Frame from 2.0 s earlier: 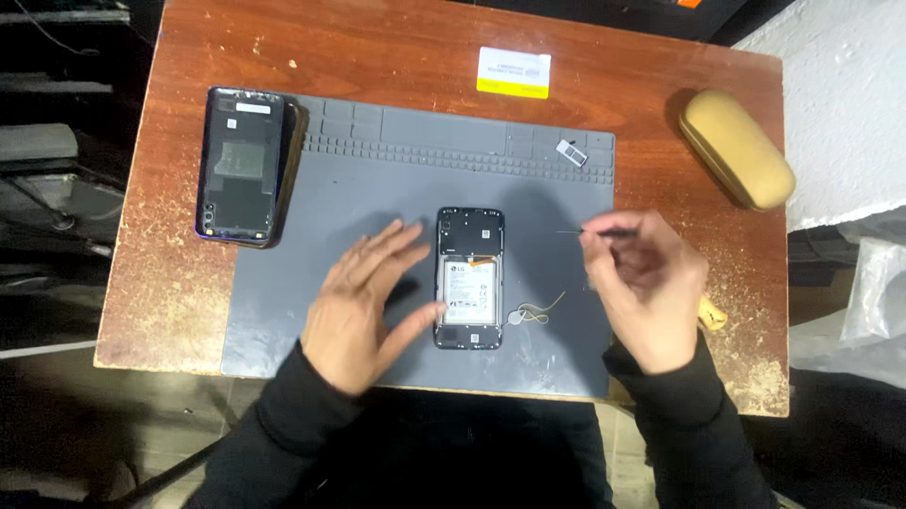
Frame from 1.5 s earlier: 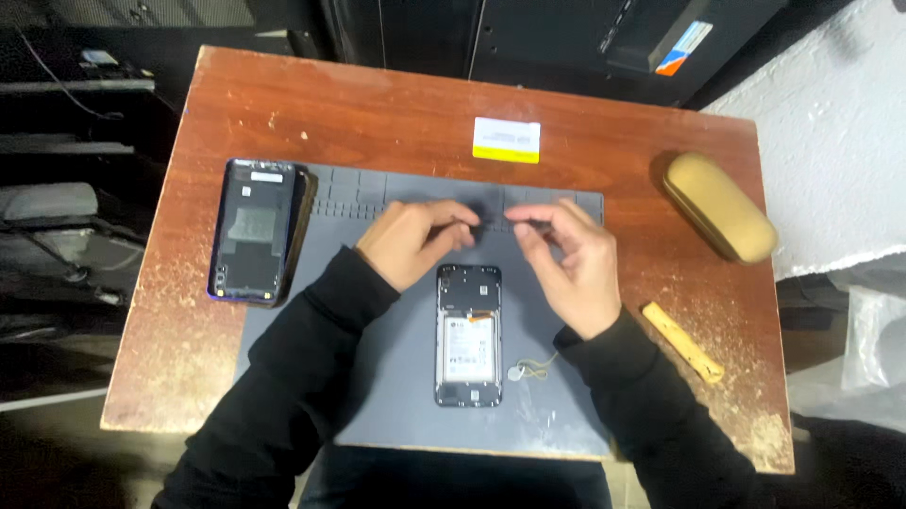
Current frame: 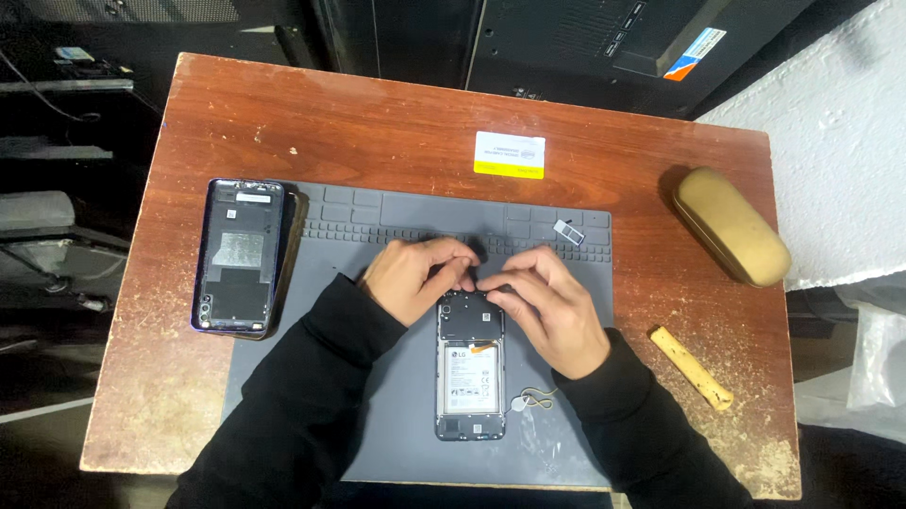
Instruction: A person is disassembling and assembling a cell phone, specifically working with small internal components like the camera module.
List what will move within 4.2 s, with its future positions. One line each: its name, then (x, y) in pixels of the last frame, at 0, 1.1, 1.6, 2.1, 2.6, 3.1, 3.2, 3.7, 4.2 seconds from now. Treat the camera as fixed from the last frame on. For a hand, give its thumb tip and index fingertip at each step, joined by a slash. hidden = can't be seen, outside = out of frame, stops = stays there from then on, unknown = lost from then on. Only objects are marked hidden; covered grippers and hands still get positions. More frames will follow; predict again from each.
small black precision screwdriver: (486, 287) (479, 273) hidden hidden hidden hidden hidden (468, 319) hidden
left hand: (466, 260)/(476, 266) (462, 261)/(476, 261) (473, 273)/(487, 267) (475, 281)/(484, 276) (475, 281)/(485, 276) (475, 292)/(478, 281) stops
right hand: (493, 287)/(484, 284) (497, 291)/(487, 266) (489, 293)/(473, 286) (491, 289)/(479, 275) (491, 289)/(482, 271) (500, 284)/(487, 265) (492, 284)/(473, 270) (497, 291)/(474, 287) (459, 325)/(453, 323)

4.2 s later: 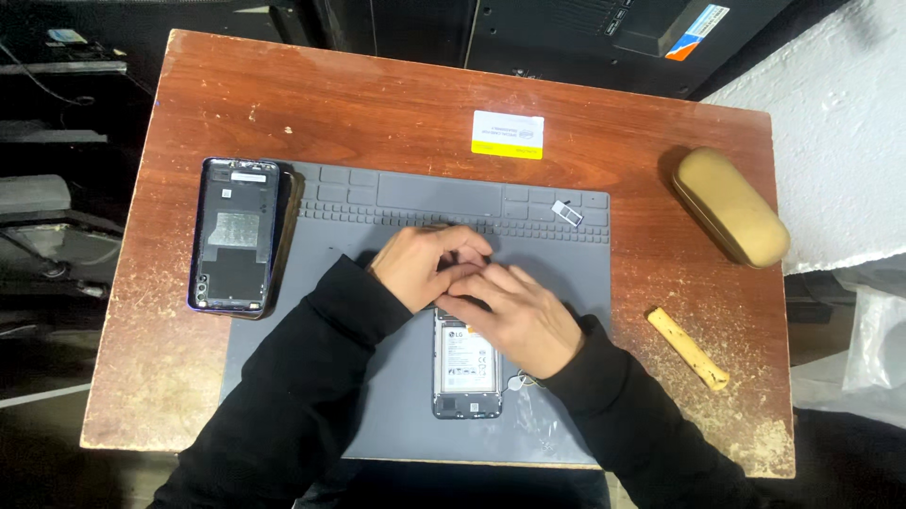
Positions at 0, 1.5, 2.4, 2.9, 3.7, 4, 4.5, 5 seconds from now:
small black precision screwdriver: hidden (535, 237) (501, 259) (501, 260) hidden hidden hidden hidden
left hand: (474, 271)/(488, 256) (476, 273)/(484, 259) (475, 273)/(484, 259) (476, 274)/(484, 261) (475, 274)/(480, 263) (478, 277)/(480, 264) (480, 276)/(479, 267) (476, 277)/(470, 273)
right hand: (457, 305)/(451, 303) (533, 252)/(548, 241) (501, 268)/(506, 254) (500, 265)/(502, 252) (493, 268)/(485, 247) (494, 265)/(479, 250) (499, 269)/(491, 256) (506, 263)/(490, 247)

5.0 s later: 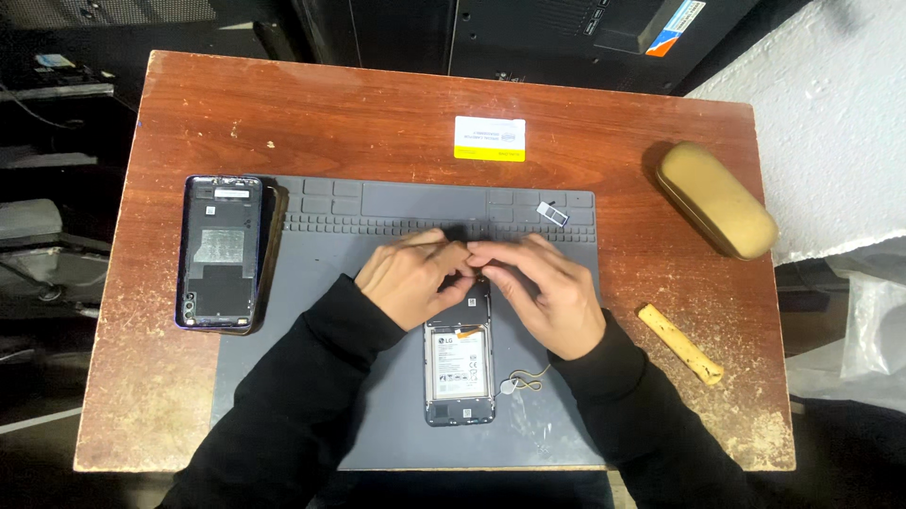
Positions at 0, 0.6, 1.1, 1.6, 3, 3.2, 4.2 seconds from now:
small black precision screwdriver: hidden (492, 253) (509, 252) (518, 248) hidden hidden hidden
left hand: (462, 281)/(456, 278) (465, 277)/(468, 258) (470, 277)/(469, 279) (477, 274)/(467, 283) (464, 279)/(464, 272) stops
right hand: (486, 266)/(468, 251) (506, 252)/(493, 243) (519, 246)/(507, 236) (524, 246)/(511, 236) (494, 265)/(485, 258) (495, 264)/(483, 258) (487, 274)/(475, 258)

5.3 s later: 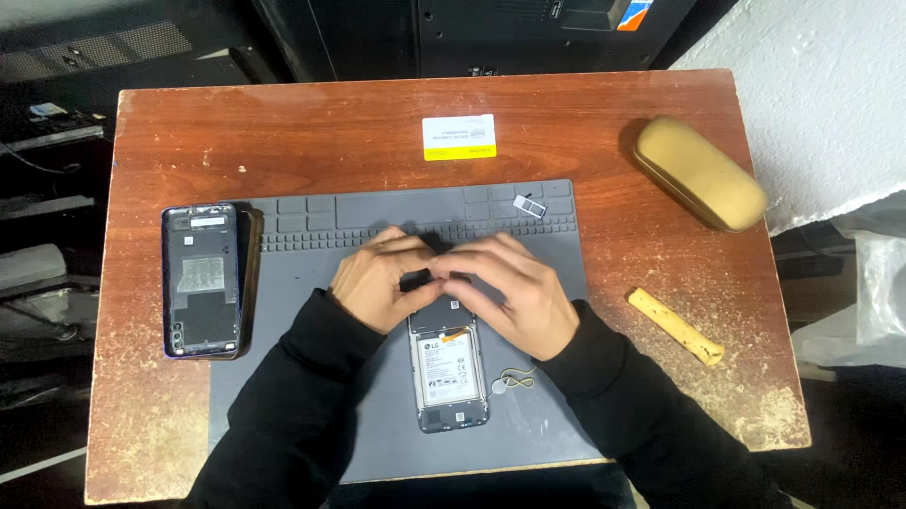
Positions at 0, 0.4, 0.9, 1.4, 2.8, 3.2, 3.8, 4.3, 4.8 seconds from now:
right hand: (444, 282)/(429, 265) (451, 274)/(432, 260) (464, 259)/(454, 244) (474, 254)/(461, 250) (459, 272)/(435, 259) (460, 271)/(444, 255) (453, 268)/(429, 254) (445, 280)/(431, 266) (458, 270)/(445, 254)

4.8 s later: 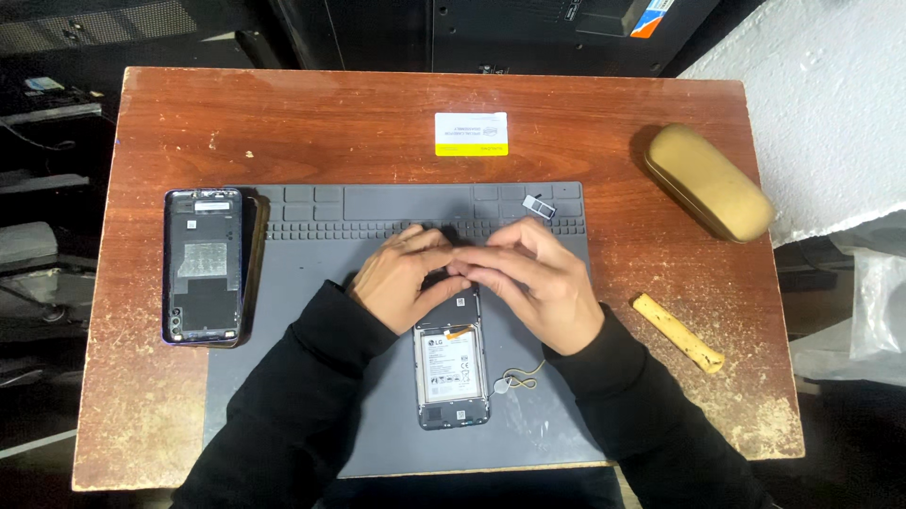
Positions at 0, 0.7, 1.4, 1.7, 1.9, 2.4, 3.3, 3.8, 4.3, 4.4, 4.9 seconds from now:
small black precision screwdriver: hidden (456, 289) (498, 366) (492, 365) (490, 365) (498, 344) (500, 248) (485, 261) stops
right hand: (473, 267)/(461, 250) (464, 278)/(455, 272) (479, 358)/(481, 333) (497, 352)/(502, 346) (496, 361)/(498, 355) (506, 341)/(510, 333) (496, 263)/(496, 236) (482, 270)/(478, 260) (479, 270)/(468, 254) stops

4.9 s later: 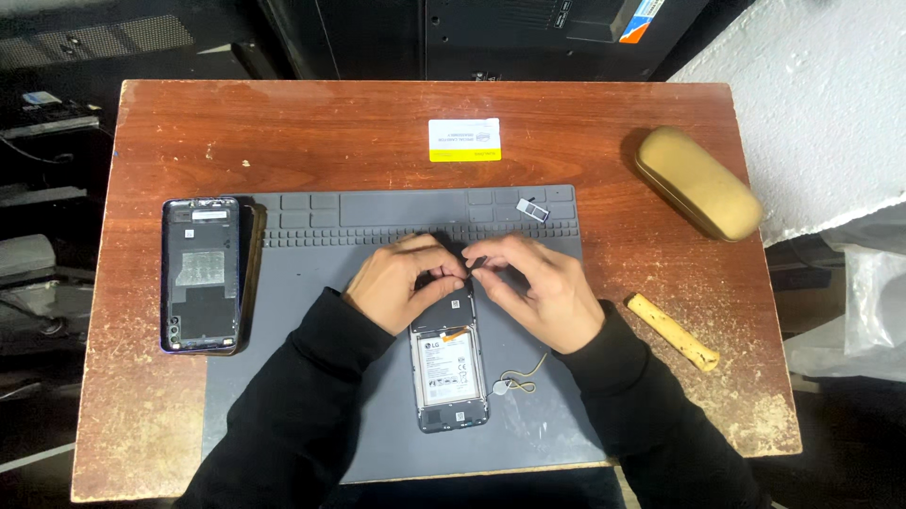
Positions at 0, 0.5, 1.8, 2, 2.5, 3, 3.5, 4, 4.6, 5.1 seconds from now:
small black precision screwdriver: (477, 264) (476, 264) (466, 264) (466, 265) (466, 269) (466, 272) (496, 249) stops
left hand: (461, 281)/(460, 279) (461, 281)/(460, 280) (462, 281)/(459, 279) (461, 282)/(456, 280) (461, 281)/(456, 280) (466, 282)/(452, 262) (446, 266)/(436, 257) (436, 257)/(433, 254) (447, 258)/(435, 247) (433, 236)/(422, 234)
right hand: (476, 270)/(467, 253) (478, 270)/(465, 252) (473, 268)/(453, 253) (477, 268)/(456, 257) (466, 275)/(453, 259) (470, 270)/(457, 260) (492, 250)/(484, 237) stops

